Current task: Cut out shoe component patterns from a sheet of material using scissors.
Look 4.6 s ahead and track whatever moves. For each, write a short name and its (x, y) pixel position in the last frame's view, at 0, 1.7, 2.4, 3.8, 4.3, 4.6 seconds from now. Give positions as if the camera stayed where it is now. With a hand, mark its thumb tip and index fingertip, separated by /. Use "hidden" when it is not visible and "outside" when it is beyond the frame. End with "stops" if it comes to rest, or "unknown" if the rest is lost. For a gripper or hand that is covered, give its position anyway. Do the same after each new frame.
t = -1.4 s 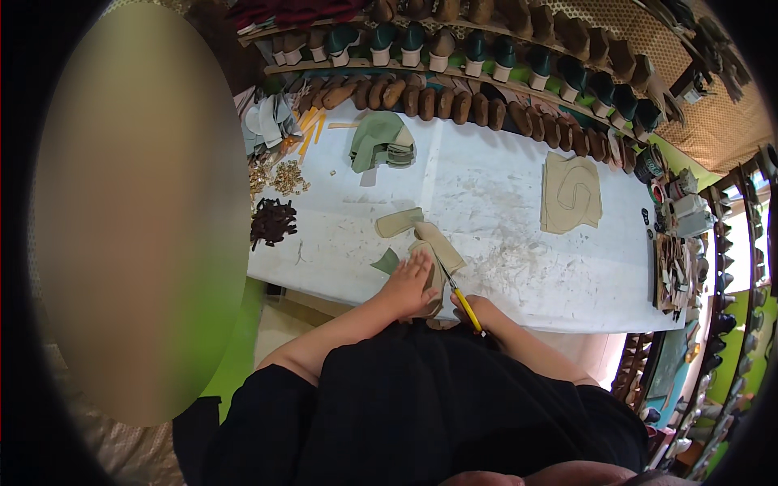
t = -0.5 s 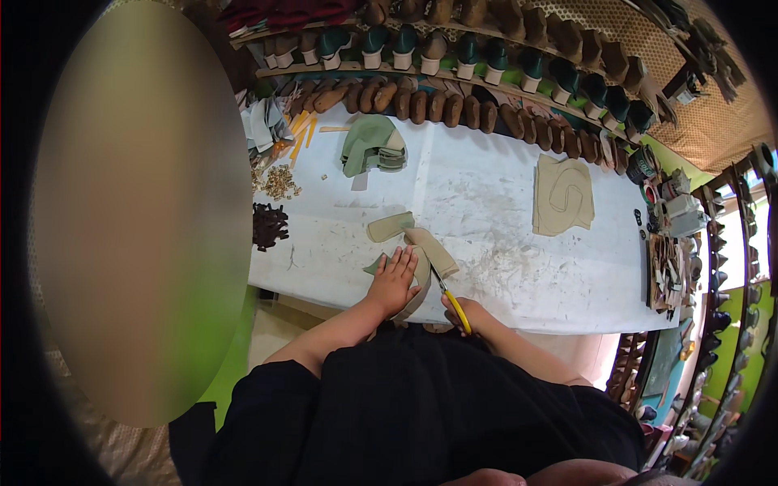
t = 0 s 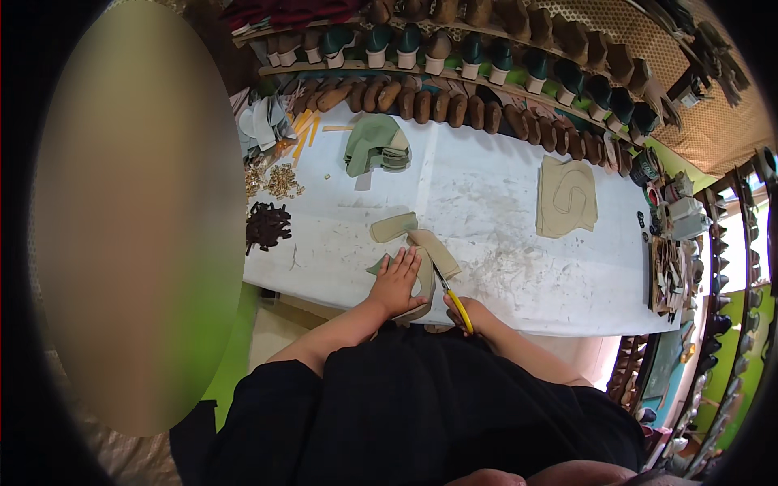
yellow and red handled scissors: (450, 295) (452, 284) (451, 280) (460, 264) (455, 261) (454, 261)
right hand: (444, 295)/(456, 318) (445, 285)/(459, 310) (445, 279)/(457, 305) (460, 266)/(478, 282) (455, 260)/(476, 277) (456, 256)/(476, 277)

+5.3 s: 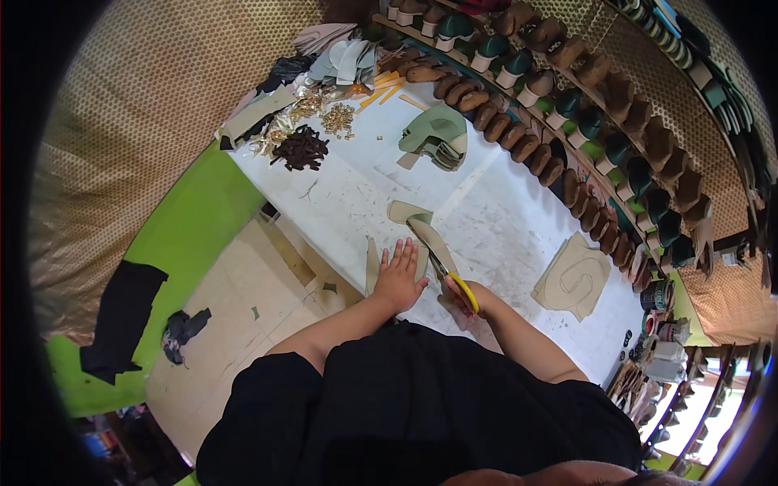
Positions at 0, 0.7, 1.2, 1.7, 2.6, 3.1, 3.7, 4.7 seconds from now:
yellow and red handled scissors: (449, 275) (445, 277) (447, 274) (457, 270) (494, 278) (516, 327) stops
beige U-shaped cutout with rounded end: (419, 225) (419, 225) (419, 225) (419, 225) (419, 225) (419, 225) (435, 238) (522, 246)
beige arch-shaped cutout with pointed corner: hidden hidden hidden (392, 273) (409, 266) (403, 283) stops
right hand: (446, 276)/(455, 302) (440, 276)/(449, 303) (443, 277)/(455, 301) (451, 273)/(467, 291) (488, 290)/(501, 293) (508, 338)/(525, 341) (506, 343)/(522, 344) (503, 342)/(520, 343)

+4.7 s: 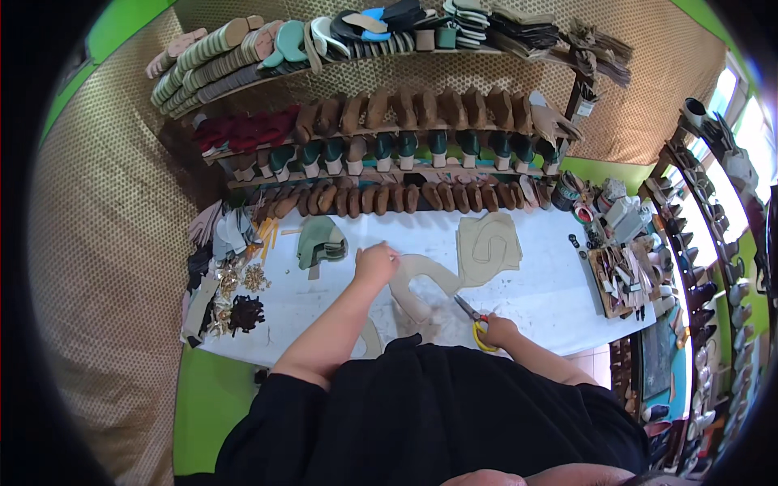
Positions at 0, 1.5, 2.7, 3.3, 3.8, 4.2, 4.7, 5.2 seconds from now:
yellow and red handled scissors: (477, 320) (478, 318) (479, 317) (479, 319) (479, 319) (483, 320) (480, 312) (486, 307)
beige U-shaped cutout with rounded end: (416, 265) (408, 281) stops
beige arch-shaped cutout with pointed corner: (371, 340) (342, 332) (348, 319) (353, 322) (330, 282) (330, 275) (315, 300) (312, 300)
left hand: (400, 264)/(397, 256) (311, 310)/(309, 307) (325, 309)/(310, 296) (340, 312)/(331, 309) (328, 291)/(323, 289) (305, 286)/(302, 285) (297, 320)/(279, 311) (364, 322)/(357, 302)
right hand: (478, 334)/(493, 324) (480, 332)/(495, 321) (481, 331)/(495, 321) (482, 334)/(496, 322) (483, 332)/(497, 320) (485, 332)/(499, 322) (484, 329)/(498, 317) (493, 325)/(501, 310)

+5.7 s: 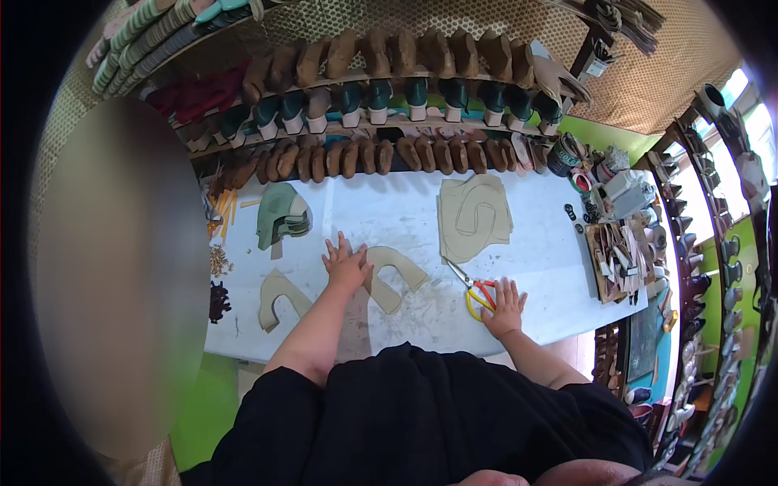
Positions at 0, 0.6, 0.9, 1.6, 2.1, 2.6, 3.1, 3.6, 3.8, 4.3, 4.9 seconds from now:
beige U-shaped cutout with rounded end: (383, 256) (388, 258) (392, 258) (340, 271) (333, 282) (324, 284) (325, 284) (325, 284) (325, 284) (339, 280) (335, 243)
left hand: (370, 267)/(364, 248) (379, 269)/(375, 264) (389, 267)/(380, 265) (338, 276)/(329, 278) (335, 294)/(319, 265) (349, 318)/(335, 287) (346, 339)/(335, 311) (325, 293)/(313, 281) (326, 291)/(314, 282) (337, 285)/(323, 281) (324, 236)/(323, 226)

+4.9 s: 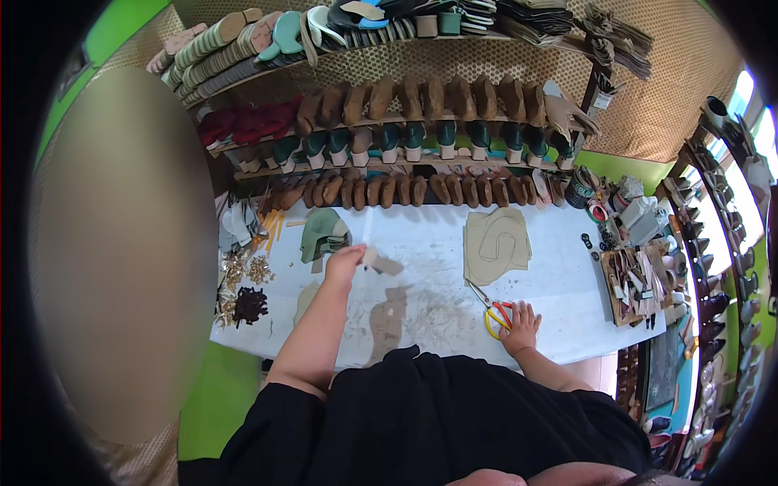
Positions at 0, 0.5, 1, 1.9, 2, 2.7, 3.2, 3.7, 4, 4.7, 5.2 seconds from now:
yellow and red handled scissors: (490, 307) (490, 307) (490, 307) (492, 311) (493, 311) (442, 337) (415, 337) (407, 333) stops
beige U-shaped cutout with rounded end: (377, 260) (395, 313) (395, 308) (398, 309) (399, 309) stops
left hand: (368, 252)/(368, 245) (395, 324)/(397, 319) (403, 330)/(407, 311) (396, 324)/(395, 321) (397, 323)/(395, 320) (403, 329)/(409, 311) stops

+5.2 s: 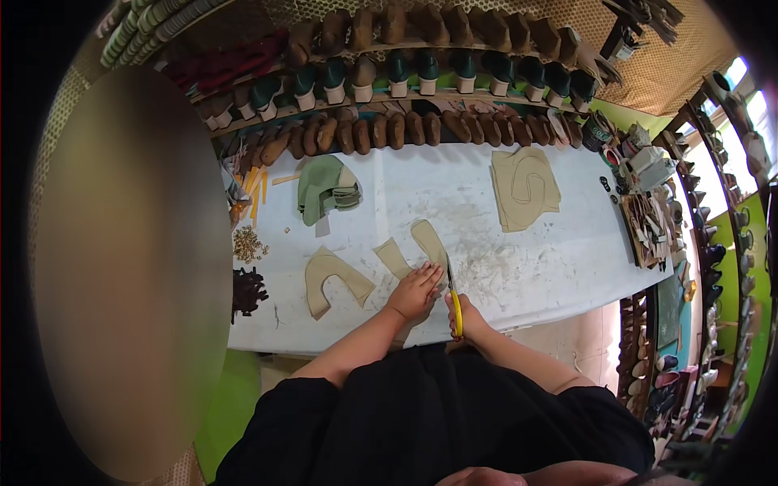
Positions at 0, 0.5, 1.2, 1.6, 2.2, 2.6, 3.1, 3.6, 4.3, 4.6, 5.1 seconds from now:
beige U-shaped cutout with rounded end: (431, 264) (430, 265) (430, 265) (431, 266) (431, 268) (430, 268) hidden hidden hidden (429, 276) (429, 280)

